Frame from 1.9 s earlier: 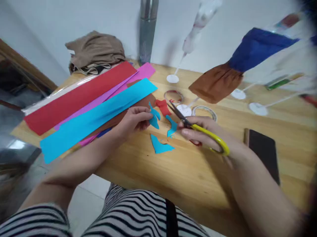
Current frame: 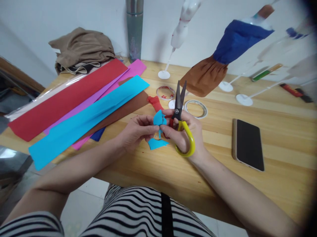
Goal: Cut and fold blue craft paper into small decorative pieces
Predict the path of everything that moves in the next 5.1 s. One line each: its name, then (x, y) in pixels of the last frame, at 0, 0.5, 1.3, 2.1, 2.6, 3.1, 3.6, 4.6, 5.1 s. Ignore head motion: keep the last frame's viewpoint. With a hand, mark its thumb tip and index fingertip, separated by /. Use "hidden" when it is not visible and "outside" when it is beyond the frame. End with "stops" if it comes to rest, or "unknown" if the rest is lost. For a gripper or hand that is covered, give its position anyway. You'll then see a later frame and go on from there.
yellow and red handled scissors: (180, 122) (178, 120) (172, 130) (170, 132) (169, 133) (170, 129) (174, 122) (176, 123) (173, 126)
small blue paper cutout: (159, 120) (158, 122) (151, 113) (147, 112) (149, 113) (153, 118) (158, 124) (159, 125) (150, 112)
left hand: (165, 128)/(159, 128) (162, 125)/(155, 128) (154, 116)/(148, 118) (153, 113)/(144, 115) (155, 116)/(147, 119) (156, 120)/(150, 122) (160, 128)/(156, 129) (162, 129)/(154, 131) (154, 115)/(146, 120)
right hand: (154, 126)/(161, 115) (155, 122)/(163, 114) (158, 135)/(160, 138) (152, 136)/(161, 135) (152, 135)/(163, 133) (152, 129)/(160, 126) (153, 130)/(159, 120) (156, 124)/(163, 124) (156, 129)/(161, 130)

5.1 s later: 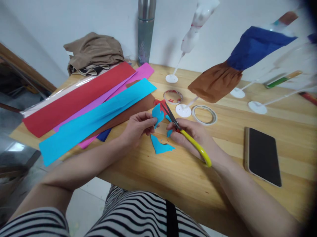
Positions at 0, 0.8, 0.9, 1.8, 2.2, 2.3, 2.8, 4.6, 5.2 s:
yellow and red handled scissors: (182, 131) (191, 122) (190, 121) (190, 123) (187, 123) (186, 124) (189, 123) (183, 126) (183, 127)
small blue paper cutout: (158, 115) (164, 122) (166, 125) (169, 130) (167, 135) (167, 135) (169, 133) (166, 136) (165, 138)
left hand: (163, 119)/(153, 123) (168, 127)/(159, 131) (169, 130)/(160, 132) (169, 128)/(160, 137) (171, 138)/(160, 140) (171, 138)/(160, 140) (172, 138)/(160, 139) (169, 138)/(160, 140) (167, 130)/(160, 138)
right hand: (164, 133)/(168, 134) (166, 128)/(176, 118) (165, 129)/(176, 118) (168, 128)/(176, 119) (165, 129)/(172, 120) (165, 130)/(171, 121) (168, 128)/(174, 119) (164, 135)/(167, 125) (166, 136)/(168, 127)

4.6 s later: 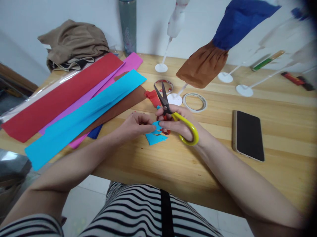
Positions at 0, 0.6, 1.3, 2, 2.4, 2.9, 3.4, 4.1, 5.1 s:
yellow and red handled scissors: (172, 115) (172, 117) (179, 114) (174, 113) (176, 113) (177, 113) (174, 114) (161, 126) (161, 129)
small blue paper cutout: (157, 127) (156, 129) (151, 112) (155, 115) (157, 118) (159, 119) (153, 114) (144, 107) (146, 109)
left hand: (160, 129)/(151, 132) (158, 121)/(152, 130) (156, 111)/(146, 117) (157, 115)/(150, 122) (162, 117)/(155, 124) (164, 123)/(159, 121) (158, 115)/(151, 120) (147, 104)/(141, 111) (150, 108)/(142, 115)
right hand: (154, 126)/(157, 116) (156, 127)/(158, 118) (157, 116)/(162, 111) (152, 119)/(163, 107) (152, 118)/(161, 107) (155, 119)/(162, 109) (151, 119)/(160, 109) (148, 124)/(149, 130) (144, 129)/(154, 124)

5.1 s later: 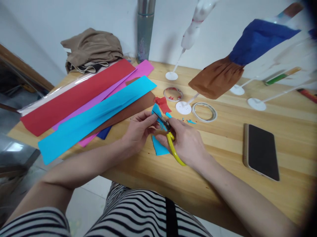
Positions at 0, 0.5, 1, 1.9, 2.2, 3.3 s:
small blue paper cutout: (158, 115) (157, 115) (158, 115) (158, 115) (157, 115) (162, 122)
left hand: (162, 114)/(153, 120) (162, 115)/(155, 121) (161, 115)/(157, 122) (162, 115)/(158, 122) (162, 115)/(157, 122) (168, 120)/(159, 125)

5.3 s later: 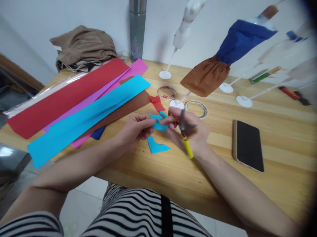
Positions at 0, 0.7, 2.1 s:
yellow and red handled scissors: (184, 133) (180, 119) (179, 116)
small blue paper cutout: (158, 122) (156, 117) (154, 115)
right hand: (161, 129)/(162, 112) (159, 120)/(163, 109) (164, 118)/(163, 112)

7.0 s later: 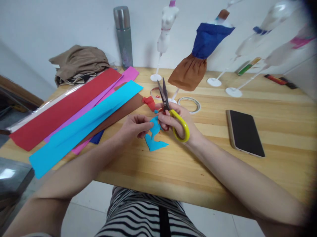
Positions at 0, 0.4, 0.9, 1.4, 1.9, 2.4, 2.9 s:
yellow and red handled scissors: (170, 112) (167, 115) (167, 114) (167, 117) (159, 130) (163, 121) (157, 126)
small blue paper cutout: (155, 126) (155, 130) (156, 130) (155, 122) (149, 122) (136, 103) (138, 103)
left hand: (158, 125)/(149, 131) (162, 130)/(148, 135) (159, 128)/(149, 133) (152, 116)/(147, 127) (154, 121)/(148, 125) (139, 101)/(136, 112) (141, 102)/(139, 112)
right hand: (151, 116)/(156, 108) (149, 120)/(153, 112) (150, 124)/(154, 114) (152, 120)/(154, 111) (153, 130)/(144, 125) (154, 117)/(148, 120) (147, 123)/(142, 126)

